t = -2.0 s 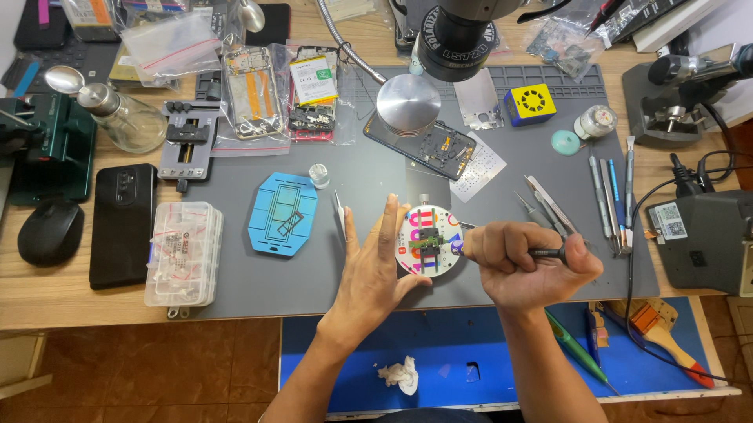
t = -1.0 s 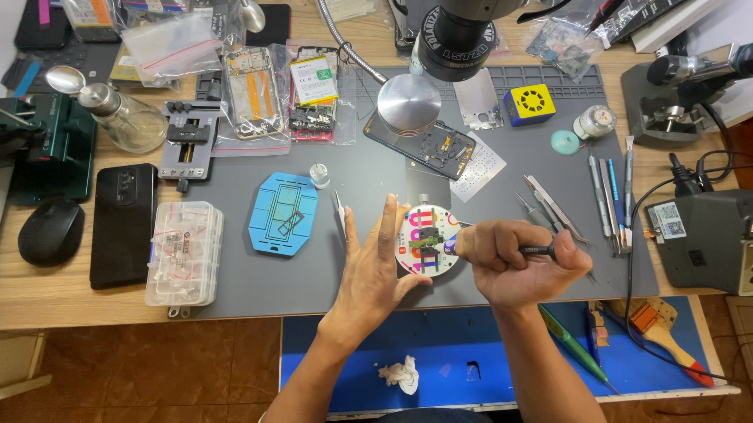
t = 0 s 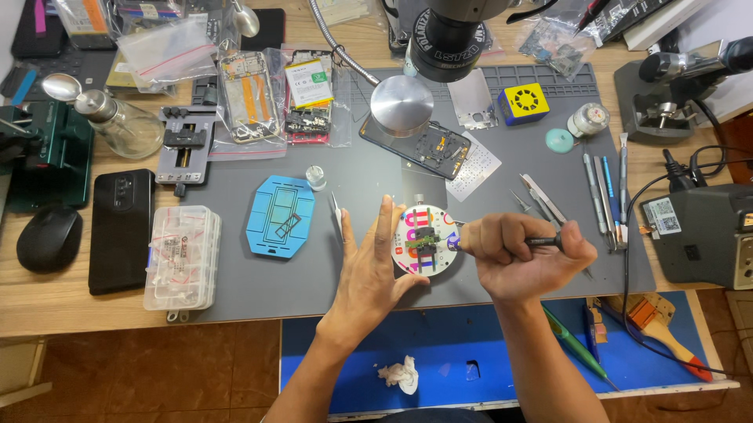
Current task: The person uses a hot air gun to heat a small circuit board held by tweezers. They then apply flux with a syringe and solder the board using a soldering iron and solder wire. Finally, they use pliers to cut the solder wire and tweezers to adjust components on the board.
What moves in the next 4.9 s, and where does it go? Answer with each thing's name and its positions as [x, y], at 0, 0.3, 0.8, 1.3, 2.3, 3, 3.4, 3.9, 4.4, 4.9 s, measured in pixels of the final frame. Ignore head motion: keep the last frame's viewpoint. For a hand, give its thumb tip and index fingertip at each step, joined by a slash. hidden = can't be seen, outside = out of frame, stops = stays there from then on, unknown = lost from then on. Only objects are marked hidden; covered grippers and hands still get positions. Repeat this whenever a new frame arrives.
flux syringe: [504, 242] [524, 229] [529, 215] [509, 261] [515, 252] [515, 252] [515, 252] [515, 252] [513, 243] [519, 228]
round colorful holder with small circuit board: [425, 241] [425, 241] [424, 241] [422, 241] [420, 249] [428, 249] [427, 251] [420, 250] [424, 252] [416, 254]
green and black soldering iron: hidden hidden hidden hidden outside outside outside [531, 320] [551, 260] [524, 287]
left hand: [428, 277]/[391, 198] [427, 282]/[388, 204] [428, 279]/[393, 199] [429, 281]/[392, 196] [424, 285]/[388, 215] [434, 290]/[409, 212] [432, 287]/[424, 207] [441, 280]/[399, 209] [431, 287]/[405, 211] [319, 246]/[311, 221]
right hand: [577, 225]/[530, 252] [617, 203]/[557, 241] [553, 222]/[572, 187] [490, 230]/[491, 223] [746, 271]/outside outside outside [501, 311]/[510, 294] [515, 256]/[529, 248] [504, 264]/[502, 242]

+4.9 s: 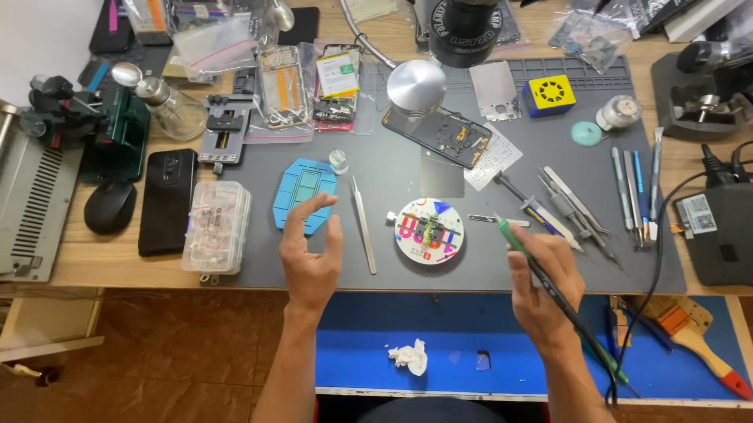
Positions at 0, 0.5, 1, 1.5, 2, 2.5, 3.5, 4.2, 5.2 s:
green and black soldering iron: [532, 263] [555, 268] [706, 309] [714, 318] outside [709, 366] [506, 290] [467, 227] [495, 240]
small green spool of solder wick: hidden hidden hidden hidden hidden hidden [447, 287] [382, 236] [404, 242]
left hand: [339, 219]/[332, 195] [443, 262]/[433, 196] [577, 179]/[596, 157] [421, 246]/[433, 233] [478, 376]/[478, 356] [476, 345]/[454, 294] [434, 288]/[436, 289] [393, 255]/[389, 231] [411, 263]/[398, 226]
right hand: [516, 245]/[516, 223] [535, 253]/[535, 241] [677, 291]/[679, 275] [688, 293]/[696, 289] [731, 347]/[740, 343] [678, 335]/[688, 330] [459, 301]/[480, 275] [424, 264]/[451, 219] [487, 254]/[482, 223]

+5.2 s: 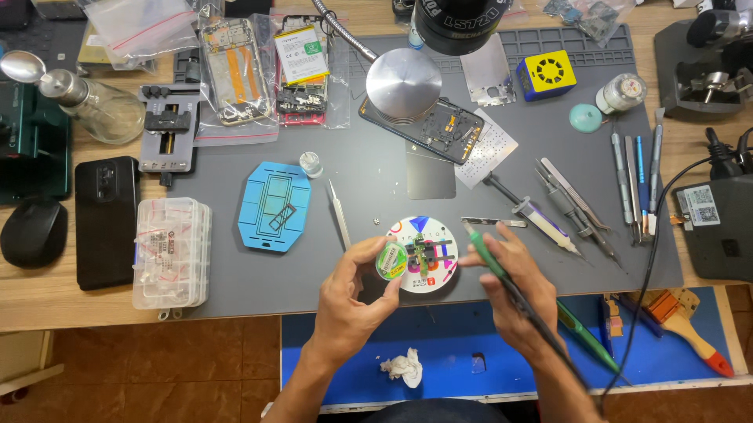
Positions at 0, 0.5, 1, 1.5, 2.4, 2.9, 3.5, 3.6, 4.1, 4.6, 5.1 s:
green and black soldering iron: [504, 277] [488, 305] [481, 306] [478, 308] [476, 309] [476, 312] [471, 313] [471, 313] [470, 312] [580, 301] outside
left hand: [401, 283]/[384, 243] [394, 279]/[372, 239] [391, 277]/[371, 238] [391, 277]/[372, 238] [390, 278]/[371, 238] [390, 279]/[371, 239] [390, 281]/[371, 240] [390, 280]/[371, 240] [391, 281]/[373, 241] [389, 279]/[366, 240] [402, 284]/[365, 243]
right hand: [488, 278]/[482, 243] [463, 294]/[470, 285] [456, 295]/[465, 285] [453, 296]/[461, 285] [451, 297]/[459, 284] [451, 301]/[459, 288] [450, 301]/[458, 287] [450, 302]/[457, 287] [450, 300]/[458, 285] [562, 293]/[569, 277] outside

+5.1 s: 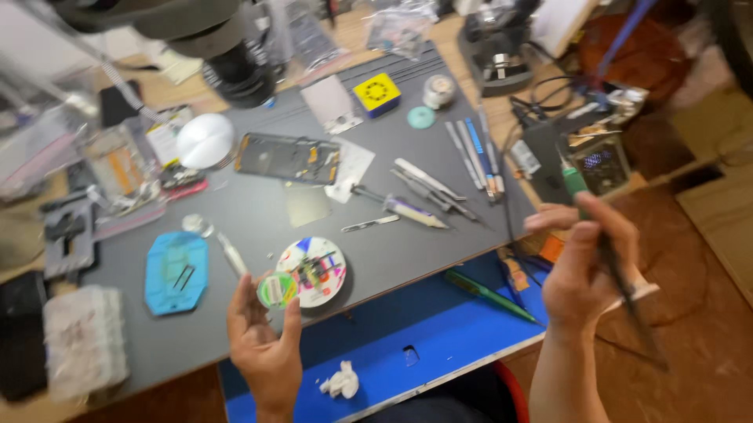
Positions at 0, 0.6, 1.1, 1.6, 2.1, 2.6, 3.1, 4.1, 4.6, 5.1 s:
green and black soldering iron: [598, 235] [345, 254] [400, 296] [380, 311] [379, 309] [374, 316] [371, 319] [378, 320] stops
small green spool of solder wick: [278, 290] [281, 323] [296, 309] [296, 301] [295, 301] [293, 301] [293, 301] [296, 302] [295, 302] [285, 303]
left hand: [294, 305]/[251, 281] [292, 334]/[267, 308] [311, 327]/[281, 295] [314, 318]/[282, 286] [312, 317]/[282, 286] [309, 318]/[275, 282] [309, 319]/[279, 286] [313, 320]/[281, 288] [312, 318]/[281, 286] [300, 322]/[271, 287]
right hand: [575, 226]/[570, 208] [318, 319]/[318, 258] [384, 307]/[377, 279] [362, 312]/[362, 299] [359, 311]/[359, 296] [355, 315]/[356, 300] [350, 318]/[352, 304] [359, 320]/[360, 304] stops

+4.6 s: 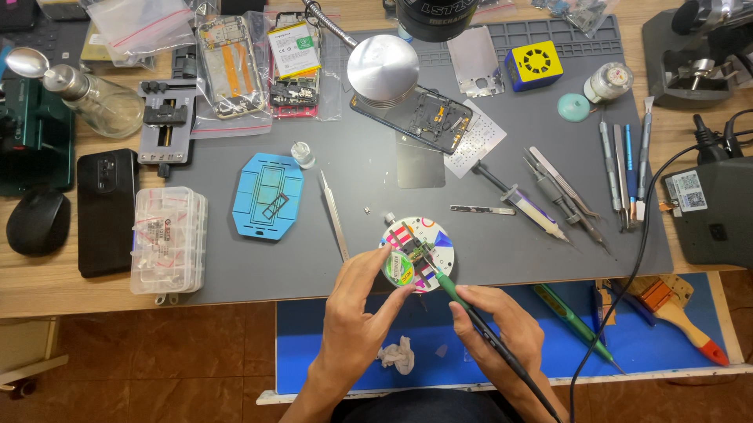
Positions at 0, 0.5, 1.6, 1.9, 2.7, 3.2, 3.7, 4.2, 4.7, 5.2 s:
green and black soldering iron: [471, 313] [473, 317] outside outside outside stops
small green spool of solder wick: [398, 269] [388, 266] [443, 286] [420, 303] [463, 319] [467, 321] [460, 319] stops
blue-handled cutting pliers: [608, 300] [608, 300] [608, 300] [608, 300] [606, 303] [572, 349] [497, 344] [493, 339] [487, 337] [499, 343]
left hand: [410, 291]/[389, 248] [399, 291]/[379, 245] [450, 314]/[432, 268] [428, 330]/[407, 285] [473, 347]/[452, 298] [476, 348]/[461, 296] [468, 346]/[456, 294] [466, 346]/[453, 294] [467, 349]/[456, 297] [467, 349]/[456, 301]
right hand: [454, 308]/[461, 292] [454, 310]/[460, 296] outside outside [602, 320]/[606, 320] [601, 371]/[550, 348] [515, 351]/[476, 330] [513, 348]/[479, 334] [508, 347]/[475, 332] [524, 339]/[488, 353]

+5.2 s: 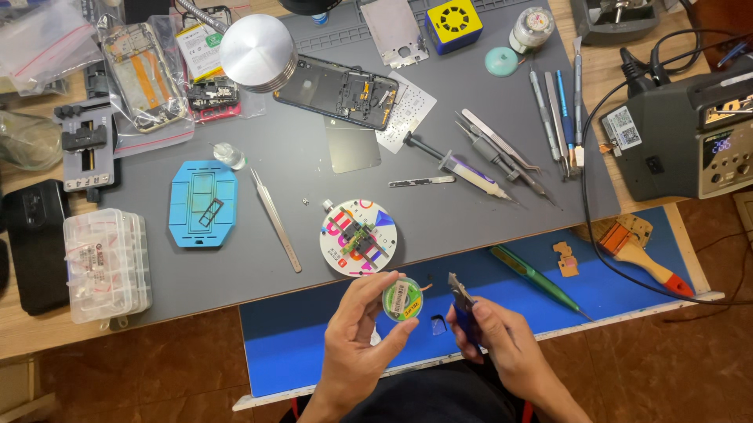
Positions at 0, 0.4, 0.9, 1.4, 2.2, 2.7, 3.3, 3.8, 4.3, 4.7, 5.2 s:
green and black soldering iron: outside outside outside [699, 167] [361, 282] [354, 278] [352, 280] [357, 282] [376, 281] [364, 288] [359, 294]
small green spool of solder wick: [402, 300] [356, 281] [321, 276] [326, 263] [334, 257] stops
blue-handled cutting pliers: [466, 311] [468, 300] [459, 297] stops
left hand: [414, 324]/[398, 278] [372, 305]/[337, 259] [337, 295]/[304, 257] [338, 284]/[310, 244] [351, 278]/[321, 237] [352, 277]/[322, 235] [351, 278]/[321, 235] [351, 275]/[321, 235] [345, 276]/[314, 235] [351, 275]/[321, 234] [351, 274]/[320, 233]
right hand: [478, 304]/[449, 323] [473, 305]/[483, 278] outside unknown

